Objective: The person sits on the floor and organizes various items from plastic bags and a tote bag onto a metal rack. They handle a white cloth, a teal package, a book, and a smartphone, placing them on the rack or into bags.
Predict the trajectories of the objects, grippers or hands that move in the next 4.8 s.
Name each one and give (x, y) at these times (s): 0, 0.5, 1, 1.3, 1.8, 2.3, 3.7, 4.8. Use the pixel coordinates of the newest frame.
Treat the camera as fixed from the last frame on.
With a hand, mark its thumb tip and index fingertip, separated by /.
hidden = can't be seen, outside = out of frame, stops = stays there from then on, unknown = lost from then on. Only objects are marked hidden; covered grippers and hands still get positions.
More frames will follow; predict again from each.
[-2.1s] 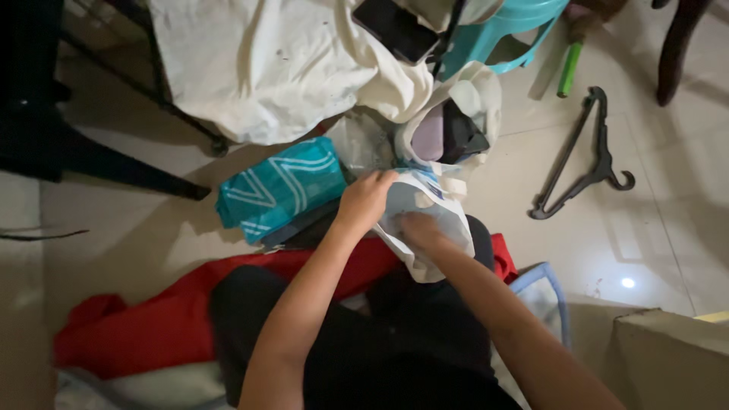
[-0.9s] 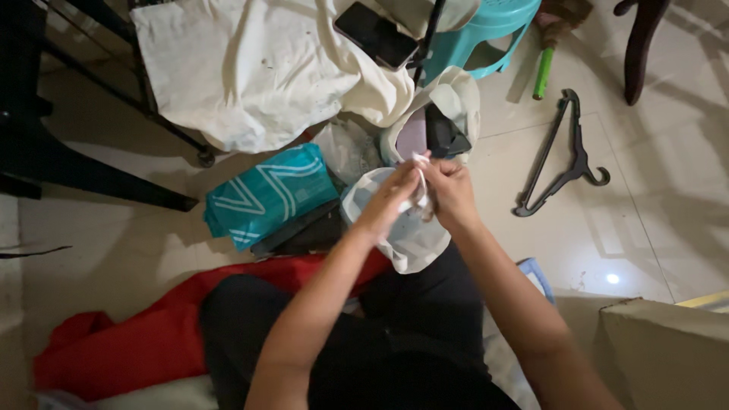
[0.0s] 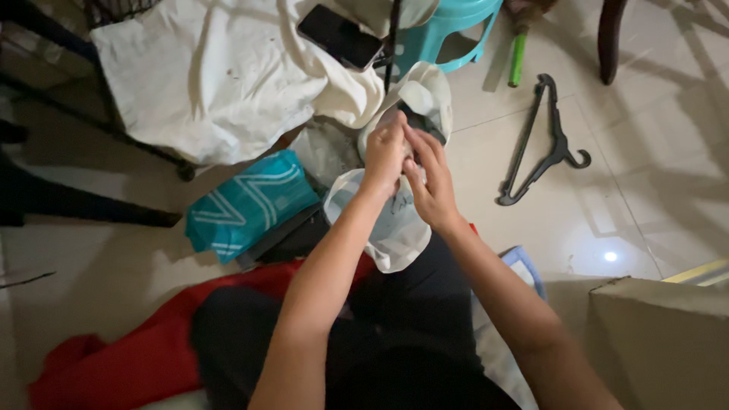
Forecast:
white and light blue tote bag with printed logo: (382, 222) (382, 222) (368, 222) (425, 212) (487, 125) (491, 97) (471, 137) (605, 166)
crumpled white paper: (409, 159) (490, 125) (510, 123) stops
left hand: (400, 114)/(408, 132) (459, 173)/(452, 155) (409, 184)/(411, 182) (427, 148)/(455, 130) (405, 76)/(421, 38) (476, 107)/(462, 96) (433, 115)/(443, 104) (477, 153)/(484, 142)
right hand: (405, 164)/(408, 132) (497, 141)/(498, 131) (458, 185)/(451, 178) (458, 175)/(443, 165) (549, 178)/(512, 145) (523, 168)/(506, 157) (533, 155)/(537, 123) (627, 161)/(644, 153)

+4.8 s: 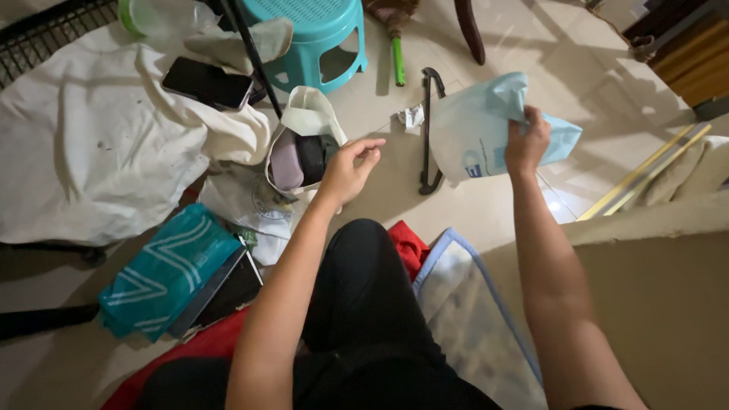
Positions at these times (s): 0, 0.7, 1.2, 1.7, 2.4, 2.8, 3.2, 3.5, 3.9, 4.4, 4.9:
white and light blue tote bag with printed logo: (496, 131) (460, 136) (470, 131) (450, 76) (329, 190) (251, 240) (289, 209) (279, 214) (268, 229) (306, 231) (297, 243)
left hand: (377, 152)/(381, 141) (361, 153)/(366, 143) (354, 149)/(359, 142) (338, 150)/(336, 136) (232, 219)/(245, 182) (184, 254)/(170, 202) (272, 253)/(268, 211) (273, 251)/(267, 211) (240, 260)/(223, 220) (188, 247)/(218, 243) (262, 243)/(263, 228)
right hand: (513, 121)/(523, 110) (474, 123)/(470, 113) (483, 138)/(474, 129) (509, 94)/(509, 86) (350, 141)/(340, 128) (309, 163)/(298, 161) (245, 224)/(231, 210) (243, 231)/(227, 213) (247, 199)/(225, 177) (332, 196)/(305, 176) (312, 176)/(318, 163)

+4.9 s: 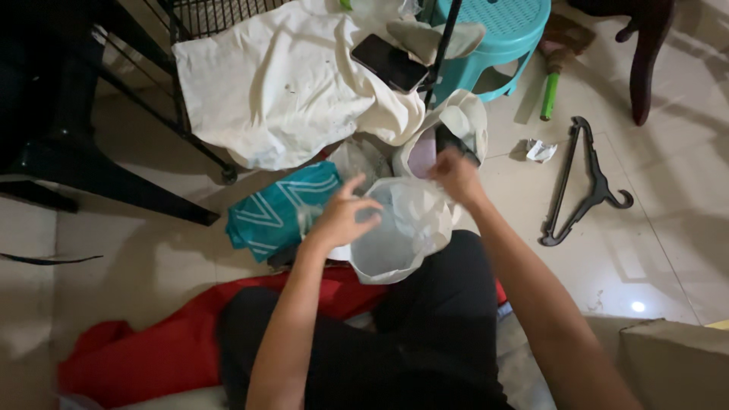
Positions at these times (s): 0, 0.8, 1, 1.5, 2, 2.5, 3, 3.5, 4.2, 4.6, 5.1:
white and light blue tote bag with printed logo: (396, 230) (372, 185) (344, 174) (355, 183) (327, 195) (300, 196) (301, 191) (300, 193) (310, 189) (293, 198) (280, 198)
translucent case with yellow insert: hidden (476, 109) (404, 180) (368, 193) hidden hidden hidden hidden hidden hidden hidden
lilac glasses case: (421, 155) (421, 155) (421, 155) (421, 155) (419, 156) (425, 154) (442, 156) (336, 176) (313, 196) stops
gray-green triangular glasses case: hidden hidden hidden (465, 161) (465, 161) (465, 161) (465, 161) (465, 161) (465, 161) (453, 151) (391, 169)
left hand: (367, 218)/(373, 205) (321, 192)/(321, 159) (314, 190)/(304, 157) (322, 196)/(330, 157) (311, 194)/(314, 163) (295, 201)/(299, 159) (298, 194)/(299, 143) (302, 197)/(305, 141) (305, 197)/(307, 134) (279, 211)/(280, 145) (266, 209)/(270, 143)
right hand: (429, 176)/(437, 166) (489, 125)/(507, 94) (450, 182)/(442, 143) (403, 205)/(388, 196) (411, 177)/(415, 167) (431, 155)/(440, 143) (488, 163)/(489, 150) (354, 183)/(352, 172) (402, 184)/(395, 177) (446, 167)/(453, 152) (425, 189)/(431, 150)

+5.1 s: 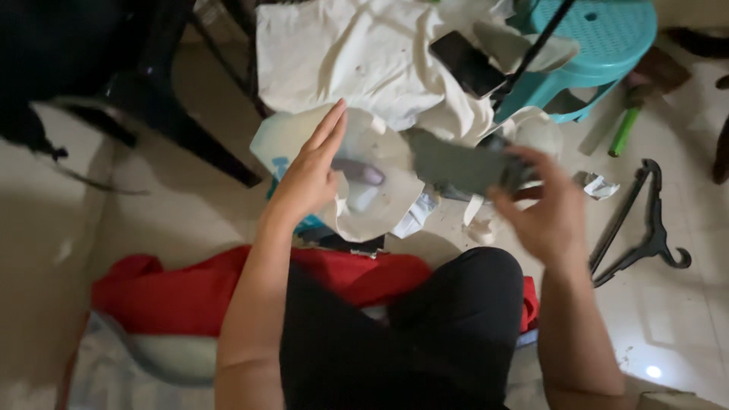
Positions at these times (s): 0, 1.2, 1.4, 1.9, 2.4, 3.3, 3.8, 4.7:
white and light blue tote bag with printed logo: (342, 169) (344, 170) (339, 169) (323, 176) (328, 170) (341, 165) (338, 175) (327, 170)
white and pale blue tote bag with loop handles: (513, 148) (513, 148) (513, 148) (513, 148) (513, 148) (503, 180) (492, 173) (492, 173)
gray-green triangular glasses case: (465, 164) (338, 180) stops
black glasses case: hidden (481, 161) (485, 169) (425, 173) (338, 145) stops
left hand: (325, 176)/(347, 112) (318, 184)/(348, 127) (316, 182)/(346, 130) (304, 187)/(328, 124) (303, 185)/(322, 123) (307, 181)/(333, 120) (307, 185)/(332, 127) (295, 182)/(318, 124)
right hand: (492, 193)/(510, 154) (471, 155)/(507, 132) (471, 156)/(516, 137) (435, 184)/(479, 143) (369, 163)/(370, 150) (463, 204)/(464, 200) (503, 180)/(504, 180) (503, 175)/(505, 141)

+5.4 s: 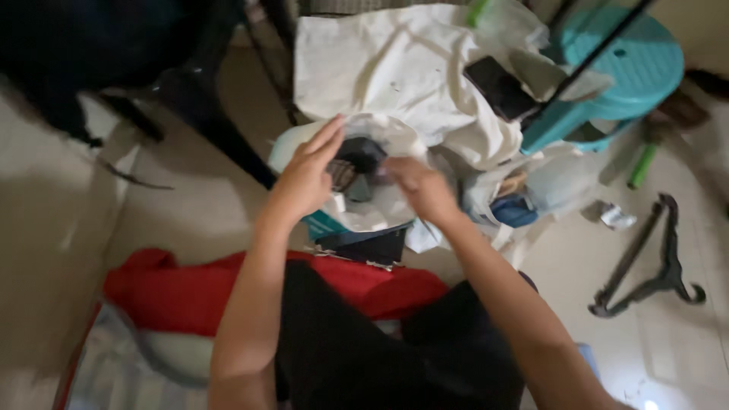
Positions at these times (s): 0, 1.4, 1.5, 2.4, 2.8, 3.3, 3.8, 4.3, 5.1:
white and light blue tote bag with printed logo: (355, 171) (365, 161) (365, 162) (367, 160) (366, 165) (354, 173) (364, 163) (375, 164) (369, 162)
white and pale blue tote bag with loop handles: (526, 191) (500, 224) (491, 239) (504, 229) (513, 224) (513, 224) (498, 224) (513, 225) (513, 225)
blue glasses case: (513, 210) (513, 210) (506, 214) (473, 237) (514, 219) (347, 147) (333, 147) (323, 147) (323, 147)
left hand: (320, 175)/(344, 127) (320, 165)/(345, 114) (319, 164)/(345, 113) (318, 167)/(344, 115) (323, 171)/(347, 120) (317, 176)/(342, 127) (327, 175)/(357, 122) stops
right hand: (398, 179)/(386, 169) (436, 237)/(429, 213) (427, 248)/(418, 223) (480, 236)/(473, 215) (515, 222)/(518, 186) (367, 166)/(340, 147) (484, 202)/(480, 199) (446, 251)/(446, 241) (452, 232)/(454, 214)

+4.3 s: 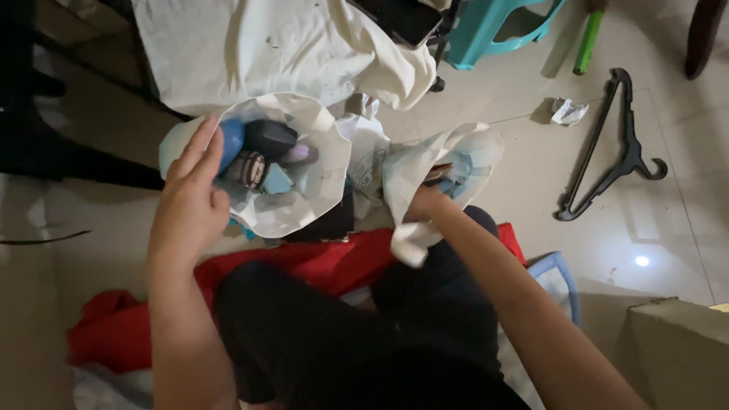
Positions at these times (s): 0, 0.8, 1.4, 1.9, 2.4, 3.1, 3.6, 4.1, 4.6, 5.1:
white and light blue tote bag with printed logo: (264, 163) (255, 162) (251, 160) (240, 189) (226, 206) (203, 198) (203, 192) (179, 215) (116, 249) (181, 226)
green triangular glasses case: hidden hidden hidden (402, 145) (228, 210) hidden hidden hidden hidden hidden
left hand: (214, 191)/(221, 127) (211, 191)/(215, 126) (206, 193)/(210, 127) (208, 210)/(214, 143) (195, 218)/(194, 154) (180, 214)/(155, 159) (212, 217)/(192, 184) (151, 231)/(153, 235) (89, 243)/(93, 251) (181, 247)/(182, 248)
right hand: (401, 208)/(399, 197) (399, 189)/(396, 170) (409, 192)/(399, 174) (417, 160)/(431, 111) (248, 215)/(249, 177) (241, 201)/(212, 158) (269, 134)/(224, 97) (222, 154)/(206, 149) (157, 174)/(142, 145) (226, 199)/(204, 163)

